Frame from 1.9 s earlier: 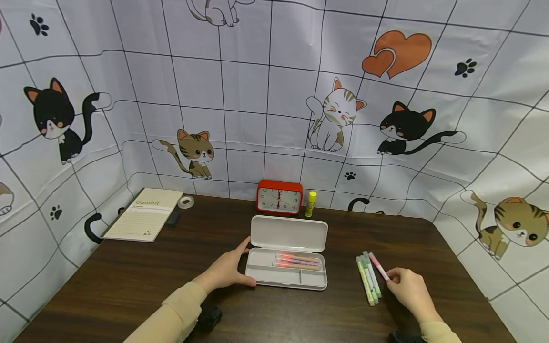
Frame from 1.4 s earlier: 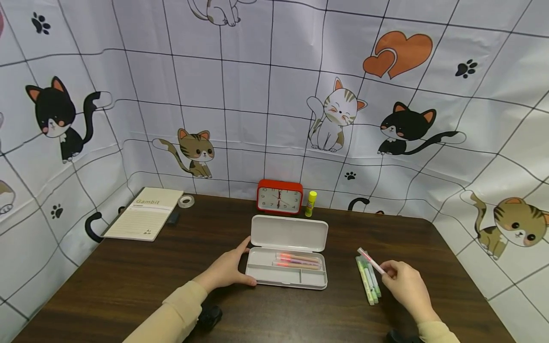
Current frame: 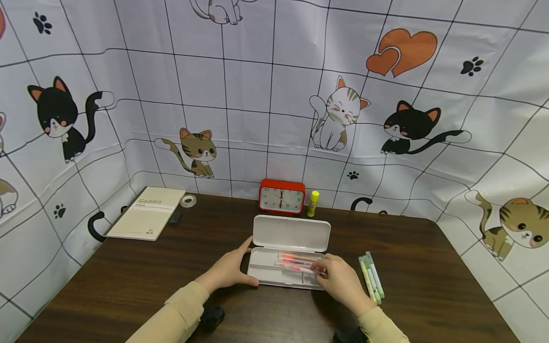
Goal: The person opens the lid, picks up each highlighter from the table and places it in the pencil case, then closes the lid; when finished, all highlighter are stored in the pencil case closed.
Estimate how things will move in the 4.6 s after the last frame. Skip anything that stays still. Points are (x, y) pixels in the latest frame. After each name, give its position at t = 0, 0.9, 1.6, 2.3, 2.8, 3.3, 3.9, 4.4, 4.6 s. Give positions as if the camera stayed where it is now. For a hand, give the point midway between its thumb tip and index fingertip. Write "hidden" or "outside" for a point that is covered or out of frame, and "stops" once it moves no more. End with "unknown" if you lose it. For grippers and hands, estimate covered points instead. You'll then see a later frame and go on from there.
pink highlighter: (300, 270) (275, 273) stops
white highlighter with light green end: (375, 275) (375, 275) (375, 275) (375, 275) (375, 274) (380, 272) (371, 265) (348, 266) (338, 266)
right hand: (311, 273) (281, 268) (306, 266) (354, 269) (372, 277) (381, 280) (376, 274) (352, 271) (342, 271)

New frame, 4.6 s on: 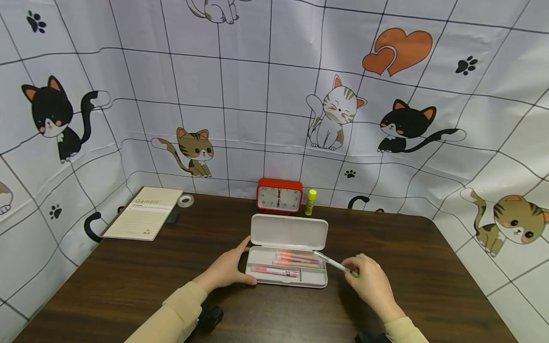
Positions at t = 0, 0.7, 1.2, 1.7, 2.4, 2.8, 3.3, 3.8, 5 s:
white highlighter with light green end: (335, 264) (302, 268) (282, 270) (278, 277) stops
right hand: (340, 269) (308, 270) (289, 272) (282, 272) (305, 268) (327, 268) (353, 272) (366, 276) (380, 282)

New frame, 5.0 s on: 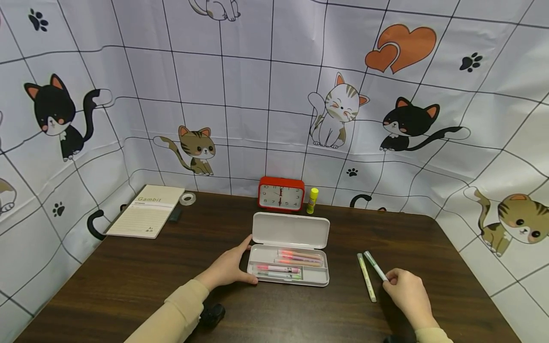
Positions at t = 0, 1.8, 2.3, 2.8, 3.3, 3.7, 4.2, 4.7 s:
white highlighter with darker green ends: (378, 270) (300, 265) (283, 267) (275, 272) stops
right hand: (382, 281) (305, 269) (286, 268) (282, 265) (294, 262) (313, 264) (341, 267) (362, 273)

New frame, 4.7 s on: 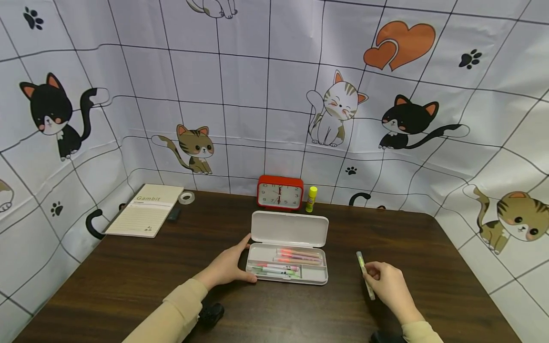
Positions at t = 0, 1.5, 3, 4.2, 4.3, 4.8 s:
yellow highlighter: (365, 275) (357, 265) (278, 263) stops
right hand: (360, 272) (360, 270) (287, 265) (293, 256) (297, 255) (316, 251)

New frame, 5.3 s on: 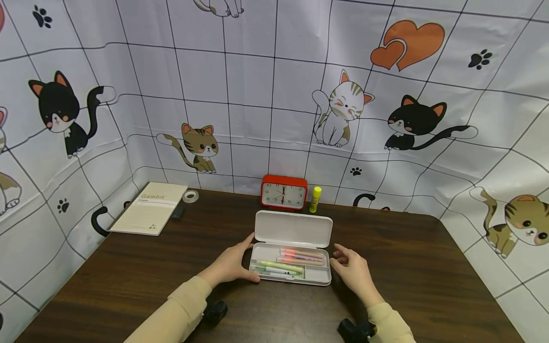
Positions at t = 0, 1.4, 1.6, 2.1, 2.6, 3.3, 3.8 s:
right hand: (329, 251) (328, 244) (328, 246) (327, 246) (323, 255) (320, 260) (320, 260)

